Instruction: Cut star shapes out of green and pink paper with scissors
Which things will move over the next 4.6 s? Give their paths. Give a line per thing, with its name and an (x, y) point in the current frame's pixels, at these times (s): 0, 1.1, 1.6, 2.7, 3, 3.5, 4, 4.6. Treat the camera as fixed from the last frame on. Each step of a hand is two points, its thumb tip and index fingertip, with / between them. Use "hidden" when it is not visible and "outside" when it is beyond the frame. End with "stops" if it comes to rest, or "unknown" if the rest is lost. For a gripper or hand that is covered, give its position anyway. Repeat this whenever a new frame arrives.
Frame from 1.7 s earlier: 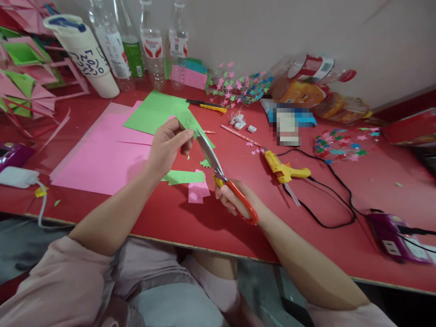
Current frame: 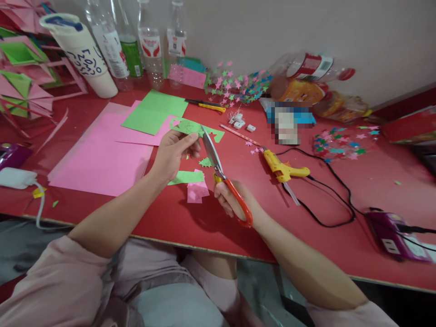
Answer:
green paper strip with star cutouts: (198, 130) (198, 112) (202, 119) (204, 121) (205, 120) (205, 121) (205, 121) (195, 116)
left hand: (199, 132)/(197, 142) (192, 132)/(187, 137) (191, 133)/(185, 137) (191, 135)/(189, 138) stops

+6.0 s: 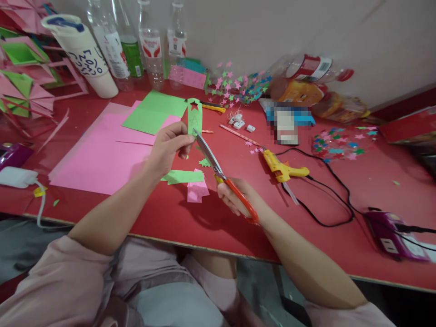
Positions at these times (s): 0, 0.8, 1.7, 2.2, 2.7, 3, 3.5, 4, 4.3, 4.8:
green paper strip with star cutouts: (195, 118) (207, 126) (204, 135) (204, 136) (204, 135) (203, 135) (201, 136) (208, 134) (210, 132) (213, 131)
left hand: (192, 138)/(184, 142) (193, 130)/(191, 136) (191, 132)/(190, 137) (191, 133)/(189, 140) (191, 134)/(188, 140) (191, 134)/(189, 140) (187, 133)/(186, 137) (190, 134)/(188, 139) (192, 133)/(191, 138) (196, 134)/(193, 140)

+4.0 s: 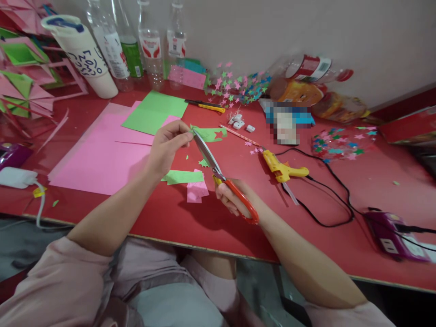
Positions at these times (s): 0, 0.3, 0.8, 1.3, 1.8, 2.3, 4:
green paper strip with star cutouts: (208, 134) (210, 133) (212, 131) (212, 130) (212, 131) (210, 131) (220, 169)
left hand: (190, 134)/(188, 139) (192, 133)/(191, 138) (195, 134)/(193, 140) (194, 134)/(192, 140) (195, 136)/(192, 142) (193, 135)/(191, 141) (214, 154)/(219, 165)

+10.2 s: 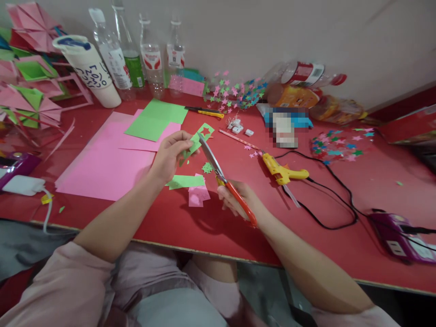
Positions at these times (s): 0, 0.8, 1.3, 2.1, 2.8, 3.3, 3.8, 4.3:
left hand: (194, 143)/(190, 147) (194, 139)/(186, 143) (193, 140)/(188, 143) (193, 140)/(189, 143) (192, 141)/(186, 142) stops

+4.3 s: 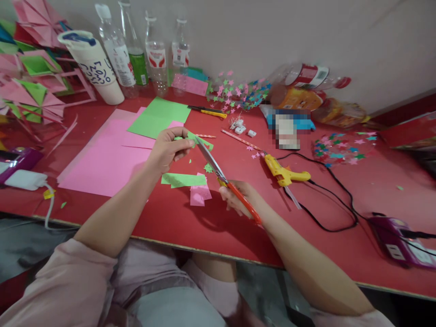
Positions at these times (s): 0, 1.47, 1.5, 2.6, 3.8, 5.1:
green paper strip with star cutouts: (194, 139) (206, 141) (206, 141) (202, 138) (197, 128) (196, 123)
left hand: (194, 142)/(187, 141) (203, 143)/(198, 147) (203, 143)/(198, 147) (198, 138)/(197, 136) (200, 137)/(193, 141) (198, 137)/(190, 144)

